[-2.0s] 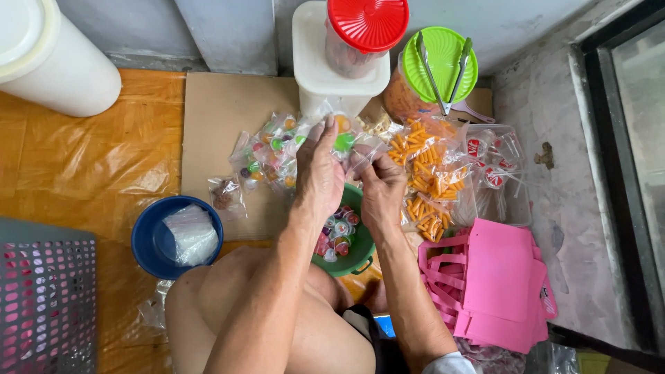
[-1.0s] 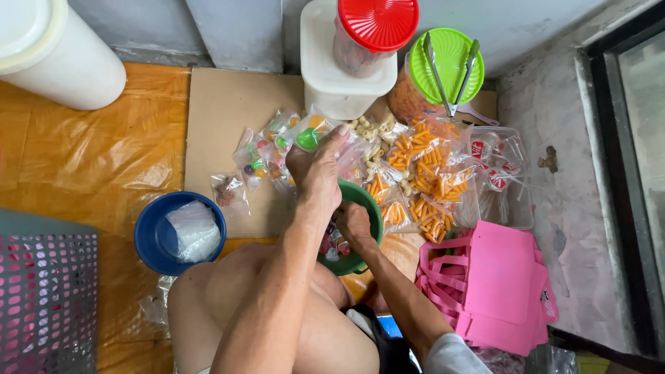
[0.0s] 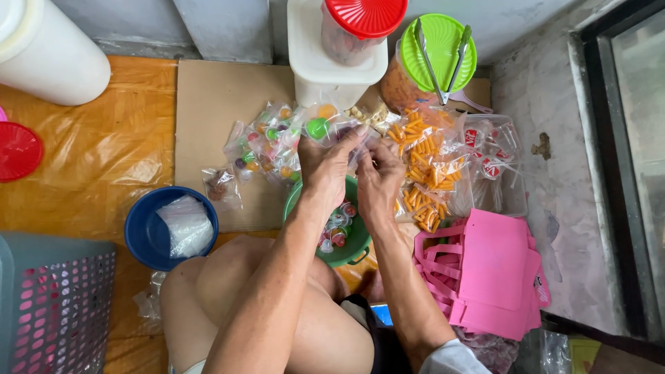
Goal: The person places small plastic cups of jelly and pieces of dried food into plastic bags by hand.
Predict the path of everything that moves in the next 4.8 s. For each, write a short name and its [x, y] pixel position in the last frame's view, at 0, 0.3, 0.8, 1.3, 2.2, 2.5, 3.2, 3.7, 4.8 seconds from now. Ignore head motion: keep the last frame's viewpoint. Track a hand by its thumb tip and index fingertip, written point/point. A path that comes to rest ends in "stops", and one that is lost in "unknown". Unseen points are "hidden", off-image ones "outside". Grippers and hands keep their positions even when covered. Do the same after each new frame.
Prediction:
small clear zip bag with jelly cups: [335, 130] [323, 126] [324, 127] [336, 130] [353, 117] [393, 134] [401, 160] [402, 156] [399, 144]
purple jelly cup: [345, 134] [332, 127] [331, 128] [344, 132] [351, 109] [384, 130] [401, 155] [398, 153] [392, 142]
pale jelly cup: hidden hidden hidden [359, 152] [364, 137] hidden hidden hidden hidden
left hand: [371, 126]/[344, 119] [357, 116]/[327, 113] [358, 117]/[330, 116] [369, 121]/[352, 128] [336, 89]/[340, 98] [401, 134]/[383, 125] [416, 163]/[389, 149] [411, 175]/[389, 144] [402, 163]/[384, 134]
right hand: [364, 140]/[361, 137] [331, 178]/[330, 171] [341, 207]/[341, 204] [375, 149]/[375, 149] [382, 135]/[378, 137] [433, 138]/[422, 147] [428, 157]/[421, 171] [417, 168]/[415, 174] [471, 161]/[464, 178]

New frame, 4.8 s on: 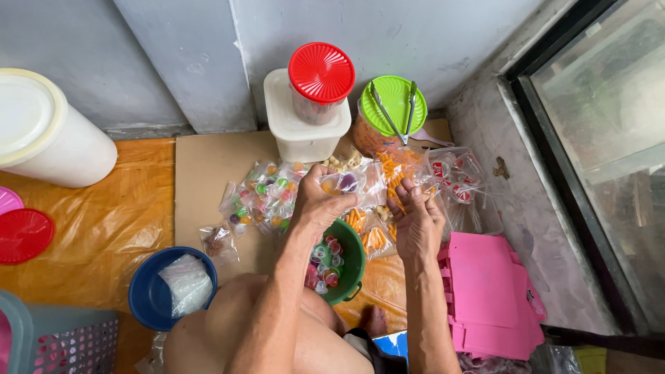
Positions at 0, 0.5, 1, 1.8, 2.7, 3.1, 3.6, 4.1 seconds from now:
small clear zip bag with jelly cups: [353, 184] [369, 214] [361, 211] [369, 207] [364, 211] [358, 209] [361, 205] [367, 211]
purple jelly cup: [347, 183] [366, 223] [354, 219] [363, 212] hidden hidden [351, 213] hidden
left hand: [358, 198]/[341, 177] [376, 205]/[372, 195] [366, 201]/[364, 186] [357, 197]/[352, 177] [360, 205]/[353, 189] [349, 192]/[347, 184] [353, 185]/[348, 173] [365, 202]/[358, 180]
right hand: [417, 189]/[415, 203] [380, 199]/[397, 189] [387, 196]/[399, 193] [400, 193]/[410, 193] [366, 206]/[378, 197] [368, 206]/[379, 198] [392, 197]/[404, 191] [380, 199]/[397, 191]

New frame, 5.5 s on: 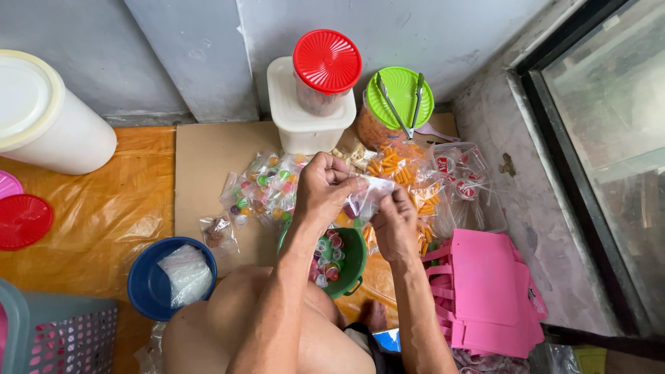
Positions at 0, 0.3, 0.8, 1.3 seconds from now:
small clear zip bag with jelly cups: [366, 198] [350, 201] [342, 212] [342, 194]
purple jelly cup: [351, 210] [342, 211] [336, 220] [340, 201]
left hand: [361, 178]/[345, 168] [369, 176]/[339, 161] [341, 182]/[343, 177] [325, 160]/[297, 144]
right hand: [385, 193]/[381, 179] [347, 215]/[349, 203] [341, 223]/[341, 211] [351, 201]/[349, 201]

